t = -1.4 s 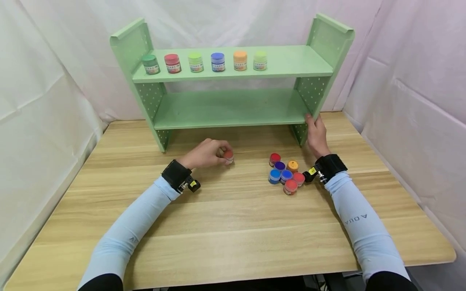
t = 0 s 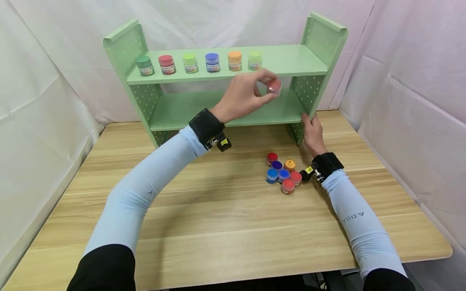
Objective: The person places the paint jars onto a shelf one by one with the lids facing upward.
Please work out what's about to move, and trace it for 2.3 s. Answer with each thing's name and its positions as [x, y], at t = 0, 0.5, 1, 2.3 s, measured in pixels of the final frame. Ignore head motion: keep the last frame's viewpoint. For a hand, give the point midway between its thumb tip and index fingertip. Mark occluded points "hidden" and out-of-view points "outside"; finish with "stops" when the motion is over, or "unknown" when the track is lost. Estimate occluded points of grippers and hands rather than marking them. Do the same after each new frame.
brown-lidded paint jar: [274, 87] [277, 65] [277, 63] [278, 59]
left hand: [278, 87] [280, 62] stops

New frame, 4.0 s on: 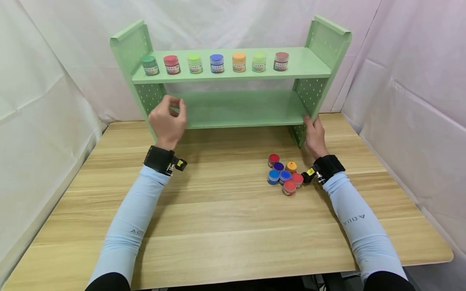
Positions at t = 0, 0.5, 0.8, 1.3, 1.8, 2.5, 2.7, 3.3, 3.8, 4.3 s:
dark red paint jar: [274, 160] [274, 160] [274, 160] [274, 160] [274, 160] [274, 160] [274, 160] [273, 159] [278, 156] [285, 152]
left hand: [179, 100] [140, 95] [138, 101] [142, 103] [148, 113] [147, 107] stops
right hand: [310, 110] [310, 110] [310, 110] [310, 109] [310, 109] [299, 145] [289, 151] [274, 158] [280, 153] [287, 148]

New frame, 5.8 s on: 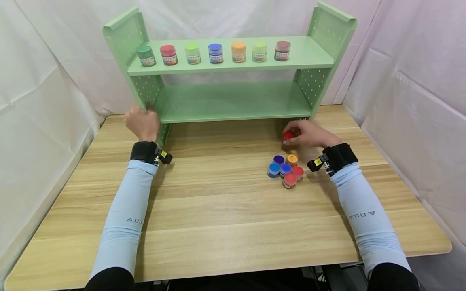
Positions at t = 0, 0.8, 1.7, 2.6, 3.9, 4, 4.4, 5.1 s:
dark red paint jar: [288, 139] [293, 110] [292, 98] stops
orange paint jar: [292, 160] [292, 160] [292, 160] [292, 160] [291, 160] [291, 160] [290, 155] [290, 148]
right hand: [286, 139] [292, 111] [291, 99] [288, 91] [290, 158] [291, 159] [290, 153] [288, 144]

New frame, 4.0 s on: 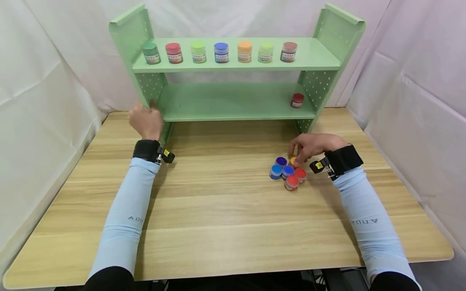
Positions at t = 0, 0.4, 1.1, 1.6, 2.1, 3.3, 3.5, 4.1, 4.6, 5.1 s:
orange paint jar: [294, 162] [293, 157] [293, 150] [292, 149] [291, 148] [291, 148] [290, 146] [291, 138] [295, 123] [287, 108]
right hand: [294, 161] [294, 155] [292, 146] [293, 147] [292, 147] [291, 147] [290, 146] [291, 138] [295, 123] [286, 107]

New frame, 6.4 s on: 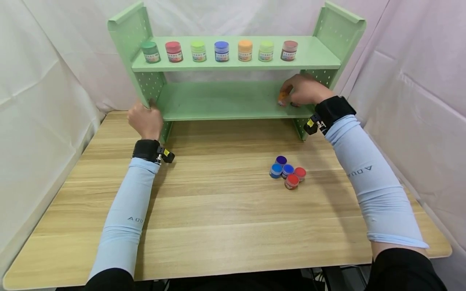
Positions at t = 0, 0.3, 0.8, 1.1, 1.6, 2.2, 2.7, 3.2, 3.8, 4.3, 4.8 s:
dark purple paint jar: [281, 161] [281, 161] [281, 161] [281, 161] [281, 161] [281, 161] [281, 161] [280, 160] [281, 157] [281, 154] [283, 149]
right hand: [281, 97] [282, 97] [286, 86] [284, 114] [283, 150] [282, 160] [280, 162] [281, 160] [280, 156] [281, 153] [283, 149]

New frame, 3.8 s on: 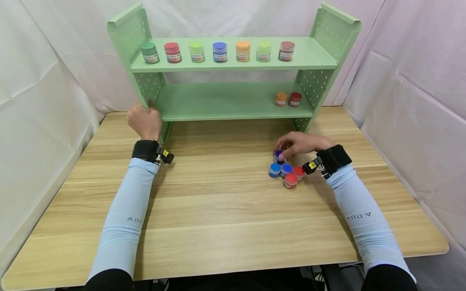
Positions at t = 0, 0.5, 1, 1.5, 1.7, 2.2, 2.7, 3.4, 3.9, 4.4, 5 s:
dark purple paint jar: [279, 157] [279, 154] [281, 149] [281, 149] [282, 148] [282, 149] [283, 149] [281, 145] [280, 141] [275, 135] [272, 117]
right hand: [278, 156] [279, 153] [281, 148] [281, 148] [282, 148] [282, 149] [283, 149] [282, 144] [281, 140] [276, 135] [272, 115]

